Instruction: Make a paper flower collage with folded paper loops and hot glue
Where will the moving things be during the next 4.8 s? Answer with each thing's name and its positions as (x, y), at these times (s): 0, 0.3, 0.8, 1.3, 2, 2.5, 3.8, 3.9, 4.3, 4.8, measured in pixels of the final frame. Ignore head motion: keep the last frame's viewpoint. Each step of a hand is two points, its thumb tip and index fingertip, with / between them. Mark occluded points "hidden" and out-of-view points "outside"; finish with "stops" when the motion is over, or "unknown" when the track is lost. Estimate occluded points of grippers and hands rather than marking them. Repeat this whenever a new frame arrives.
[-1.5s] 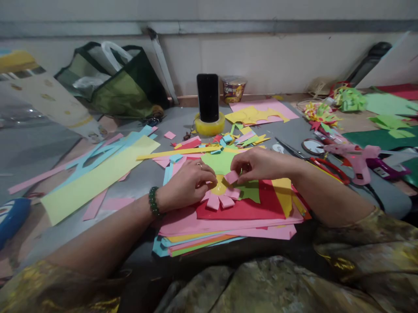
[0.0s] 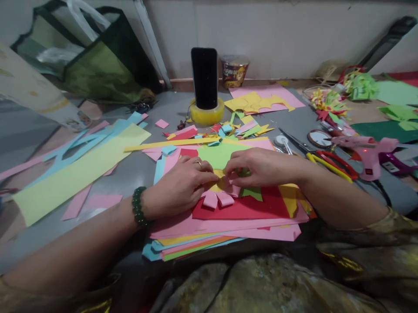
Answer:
pink paper flower with yellow center: (219, 184) (219, 185) (219, 185) (217, 186) (216, 185) (218, 181) (216, 175) (218, 179) (222, 187) (221, 187)
left hand: (208, 181)/(218, 187) (207, 182)/(216, 189) (207, 181)/(214, 188) (207, 181)/(217, 186) (203, 171)/(215, 169) (214, 172)/(216, 158) (224, 169)/(208, 172) (226, 171)/(208, 177) (233, 182)/(207, 186) (232, 182)/(207, 186)
right hand: (233, 182)/(226, 183) (232, 183)/(225, 188) (235, 179)/(224, 187) (236, 176)/(228, 189) (239, 164)/(233, 164) (230, 164)/(226, 155) (224, 153)/(225, 134) (222, 155)/(224, 136) (222, 160)/(220, 142) (221, 161)/(220, 143)

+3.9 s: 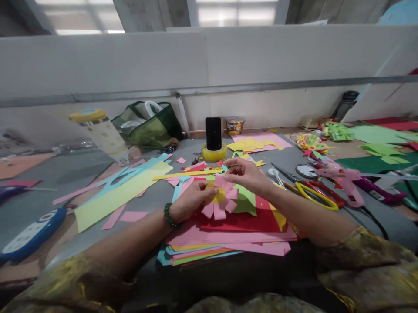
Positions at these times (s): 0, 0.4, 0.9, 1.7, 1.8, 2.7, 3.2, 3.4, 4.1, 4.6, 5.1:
pink paper flower with yellow center: (219, 196) (221, 202) (221, 202) (222, 201) (219, 190) (215, 184) (198, 169) (174, 153) (215, 189) stops
left hand: (223, 189)/(212, 196) (228, 196)/(211, 201) (227, 196)/(210, 201) (224, 193)/(212, 202) (221, 185)/(210, 195) (218, 185)/(215, 176) (202, 167)/(195, 167) (173, 150)/(169, 151) (214, 187)/(208, 175) (217, 191)/(215, 167) (222, 214)/(219, 216)
right hand: (221, 178)/(223, 167) (221, 182)/(221, 170) (221, 183)/(220, 171) (220, 185)/(218, 172) (220, 180)/(220, 168) (227, 185)/(219, 168) (219, 195)/(224, 199) (234, 207)/(241, 210) (252, 135)/(252, 147) (237, 169)/(238, 186) (251, 148)/(249, 150)

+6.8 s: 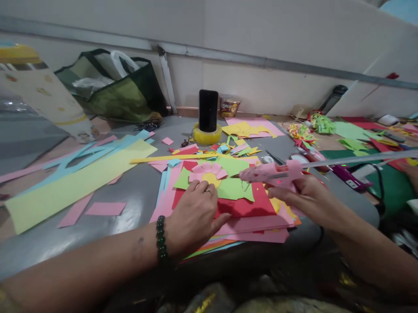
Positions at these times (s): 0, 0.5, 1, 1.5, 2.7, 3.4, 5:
pink hot glue gun: (277, 176) (242, 172) (241, 177) (241, 178) (228, 166) (228, 168) (341, 157)
right hand: (266, 185)/(284, 200) (237, 186)/(260, 193) (235, 188)/(256, 195) (237, 190)/(258, 197) (226, 179)/(240, 186) (222, 179)/(222, 184) (324, 158)/(340, 171)

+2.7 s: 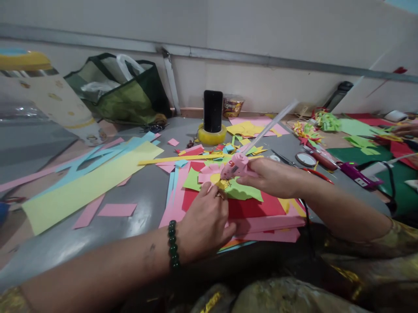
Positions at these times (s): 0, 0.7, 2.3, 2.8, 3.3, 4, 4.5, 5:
pink hot glue gun: (236, 166) (237, 168) (349, 155) (339, 166) (346, 168) stops
right hand: (234, 179)/(248, 186) (231, 179)/(231, 184) (332, 156)/(349, 170) (320, 170)/(345, 180) (338, 173)/(348, 182) (339, 178)/(348, 186) (308, 168)/(304, 171) (250, 148)/(245, 146)

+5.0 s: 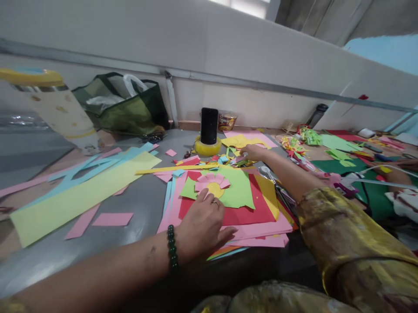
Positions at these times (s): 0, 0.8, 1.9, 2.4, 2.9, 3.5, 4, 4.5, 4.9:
pink paper strip with notched end: (239, 159) (250, 137) (237, 199) stops
left hand: (237, 228)/(219, 213) (228, 197)/(221, 199) (205, 195)/(210, 205) (203, 198)/(208, 205) (203, 199)/(207, 205) (207, 197)/(213, 203) (210, 196)/(215, 203) stops
right hand: (243, 159)/(238, 157) (256, 126)/(251, 127) (229, 199)/(225, 168) (225, 199)/(225, 167) (225, 198)/(227, 167) (225, 198)/(226, 167) (225, 198)/(226, 169) (227, 196)/(226, 169) (228, 195)/(225, 174)

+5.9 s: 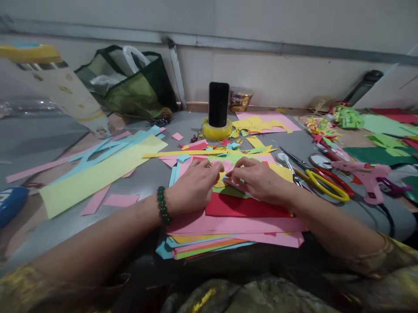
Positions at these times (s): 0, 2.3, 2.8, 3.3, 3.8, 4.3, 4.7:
pink hot glue gun: (366, 176) hidden outside (330, 200) (255, 191) (253, 191) (258, 191)
left hand: (208, 183)/(220, 180) (217, 180)/(215, 185) (213, 182)/(209, 185) (212, 187)/(213, 193) (213, 192)/(213, 195) stops

